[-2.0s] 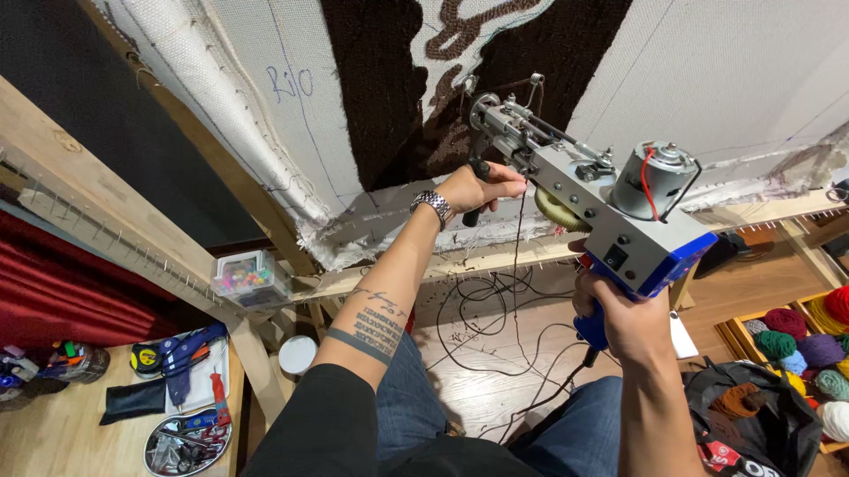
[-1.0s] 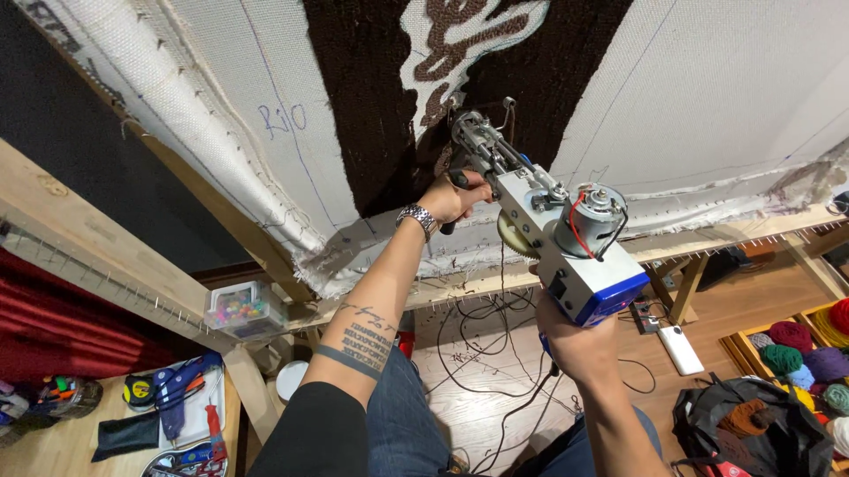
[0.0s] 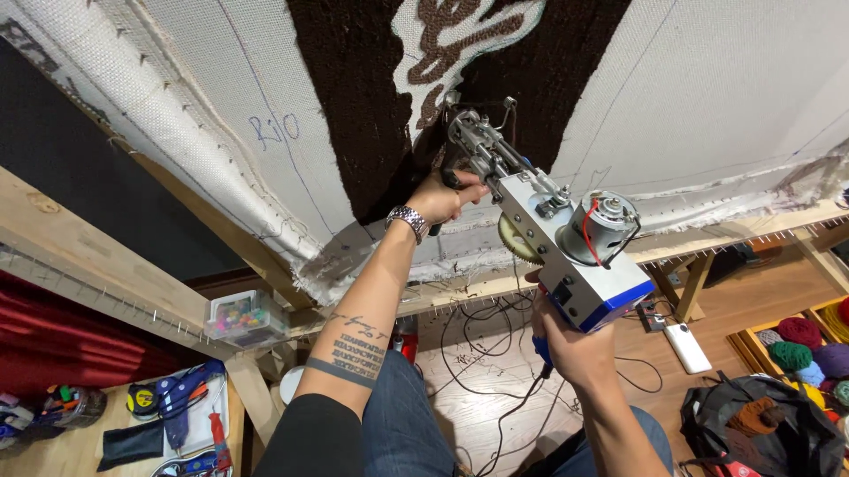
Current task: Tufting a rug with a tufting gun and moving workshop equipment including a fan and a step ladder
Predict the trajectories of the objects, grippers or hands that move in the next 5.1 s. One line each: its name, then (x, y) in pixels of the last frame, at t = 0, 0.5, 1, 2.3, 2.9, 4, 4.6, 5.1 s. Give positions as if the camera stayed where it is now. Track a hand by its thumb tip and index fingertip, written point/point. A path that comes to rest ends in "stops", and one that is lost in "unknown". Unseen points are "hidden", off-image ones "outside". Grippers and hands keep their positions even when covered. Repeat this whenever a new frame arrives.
silver and blue tufting gun: (554, 240) (561, 236) (555, 231) (575, 201) (583, 193) (686, 273) (679, 303) (689, 299)
left hand: (482, 190)/(483, 185) (486, 187)/(486, 192) (486, 179)/(483, 187) (490, 156)/(493, 159) (502, 145)/(498, 140) (568, 262)/(570, 252) (549, 280)/(547, 284) (550, 273)/(543, 278)
right hand: (538, 301)/(531, 313) (537, 288)/(536, 323) (538, 290)/(530, 294) (550, 272)/(540, 297) (553, 267)/(547, 292) (693, 365)/(683, 347) (761, 423)/(690, 379) (581, 403)/(586, 393)

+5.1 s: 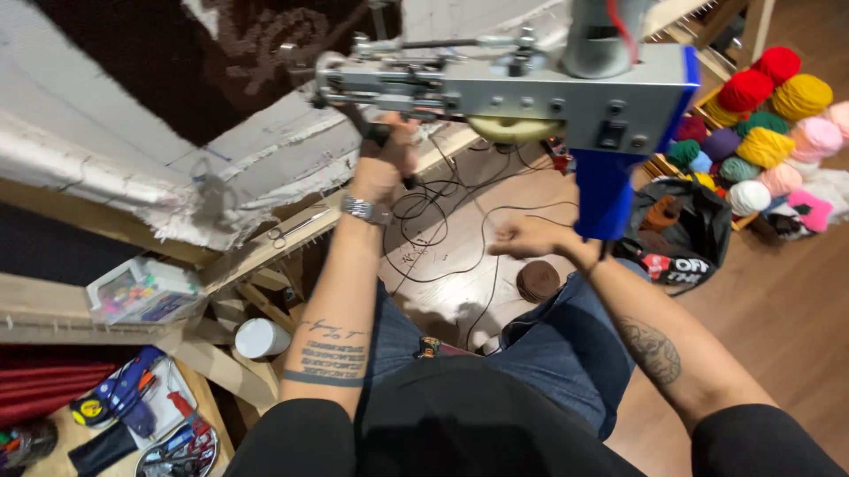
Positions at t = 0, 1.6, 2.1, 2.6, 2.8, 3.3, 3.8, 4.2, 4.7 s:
silver and blue tufting gun: (544, 99) (469, 129) (479, 104) (492, 102) (492, 108) (494, 106) (484, 105) (476, 105) (483, 80)
left hand: (411, 120)/(406, 128) (370, 152)/(357, 153) (372, 140)/(369, 136) (393, 141)/(392, 144) (408, 144)/(403, 146) (399, 160)/(400, 161) (396, 168)/(395, 174) (389, 138)/(376, 143) (363, 96)/(361, 95)
right hand: (496, 247)/(500, 237) outside (576, 181)/(540, 146) (507, 145)/(521, 159) (509, 152)/(522, 161) (509, 151)/(519, 155) (501, 149)/(509, 156) (495, 160)/(493, 162) (495, 146)/(491, 127)

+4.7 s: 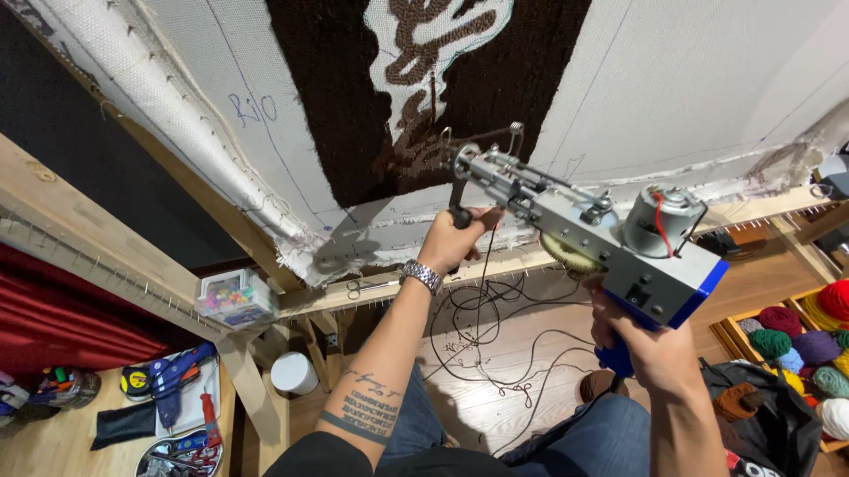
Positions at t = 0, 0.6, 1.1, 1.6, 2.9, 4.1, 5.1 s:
silver and blue tufting gun: (600, 245) (612, 203) (604, 193) (582, 178) (529, 157) (657, 223) (578, 241)
left hand: (490, 221)/(485, 218) (493, 164)/(498, 171) (485, 163)/(493, 169) (477, 155)/(486, 160) (461, 114)/(466, 132) (535, 181)/(540, 191) (490, 226)/(492, 241)
right hand: (600, 305)/(598, 286) (602, 273)/(595, 259) (595, 266)/(588, 255) (573, 255)/(571, 246) (507, 217)/(500, 232) (631, 309)/(620, 274) (573, 309)/(577, 290)

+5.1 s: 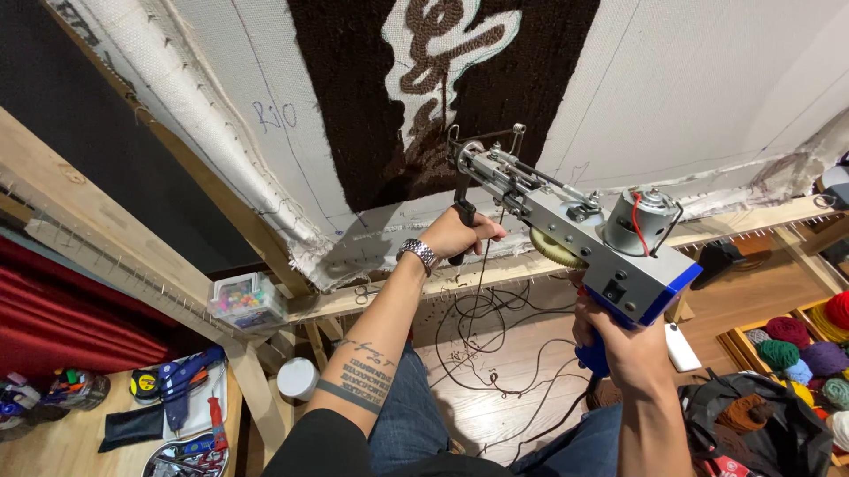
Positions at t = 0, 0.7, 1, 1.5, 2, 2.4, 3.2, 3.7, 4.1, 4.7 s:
silver and blue tufting gun: (586, 238) (613, 244) (612, 244) (599, 243) (592, 242) (594, 249) (602, 245) (595, 246) (577, 236) (558, 230)
left hand: (501, 226)/(502, 240) (446, 126)/(451, 138) (448, 145)/(452, 147) (441, 132)/(446, 141) (483, 232)/(480, 206) (509, 221)/(493, 229) (513, 234)/(510, 240) (515, 229)/(507, 221) (502, 216)/(499, 208) (494, 209)/(492, 201)
right hand: (583, 303)/(586, 285) (598, 307)/(608, 307) (602, 306)/(602, 289) (590, 307)/(600, 304) (586, 308)/(582, 286) (589, 314)/(576, 292) (599, 315)/(611, 323) (579, 306)/(585, 318) (562, 288)/(569, 310) (546, 287)/(539, 277)

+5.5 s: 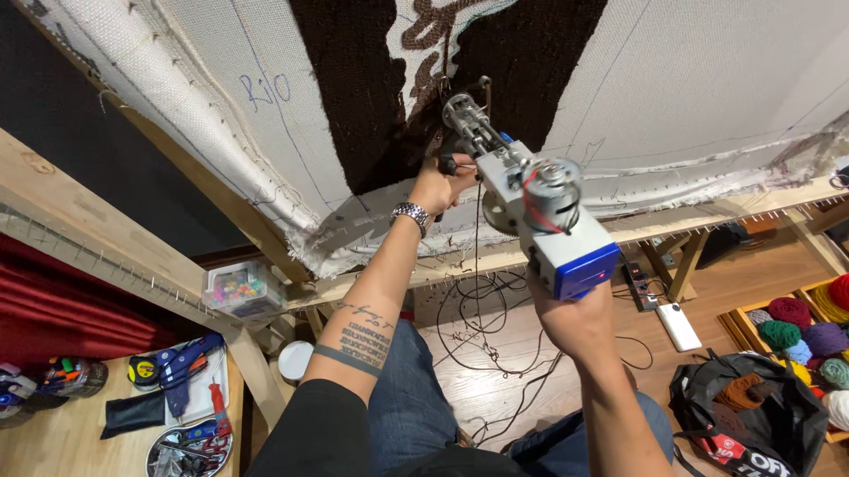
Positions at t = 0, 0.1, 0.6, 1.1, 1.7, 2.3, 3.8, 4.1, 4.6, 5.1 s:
silver and blue tufting gun: (528, 205) (537, 202) (560, 223) (547, 212) (527, 205) (536, 198) (544, 181) (545, 179) (546, 176) (549, 165)
left hand: (478, 179)/(476, 163) (481, 175)/(474, 162) (492, 190)/(487, 173) (490, 183)/(484, 170) (465, 162)/(452, 161) (473, 150)/(462, 152) (470, 129)/(461, 136) (468, 130)/(459, 137) (473, 121)/(464, 127) (473, 116)/(466, 124)
right hand: (531, 270)/(538, 252) (525, 266)/(522, 255) (555, 292)/(578, 267) (546, 277)/(561, 251) (516, 266)/(514, 254) (520, 258)/(519, 240) (528, 246)/(527, 231) (524, 243)/(523, 230) (531, 237)/(525, 221) (533, 229)/(524, 209)

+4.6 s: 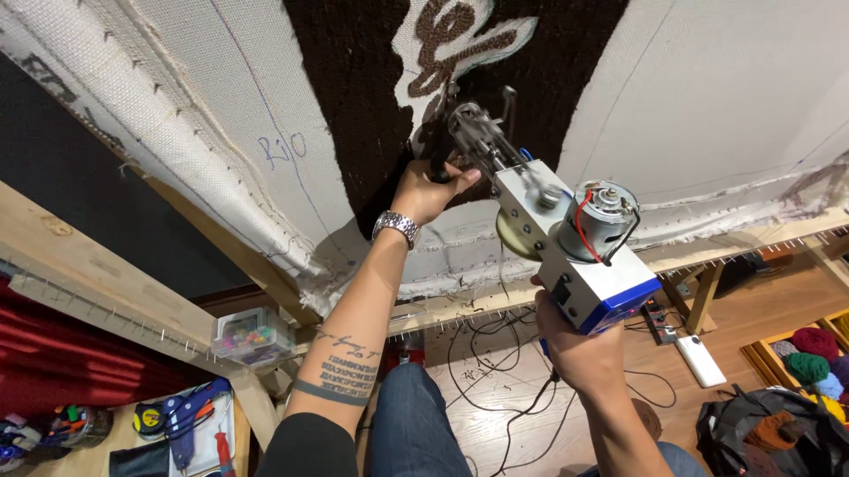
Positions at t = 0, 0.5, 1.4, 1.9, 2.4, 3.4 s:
silver and blue tufting gun: (554, 231) (557, 221) (565, 209) (569, 203) (561, 214) (563, 212)
left hand: (478, 174)/(469, 179) (478, 170)/(471, 176) (483, 158)/(474, 171) (463, 151)/(469, 157) (431, 144)/(461, 152) (474, 154)/(449, 157)
right hand: (542, 298)/(536, 282) (545, 293)/(534, 272) (546, 288)/(535, 270) (546, 279)/(540, 264) (537, 301)/(539, 282) (531, 287)/(524, 263)

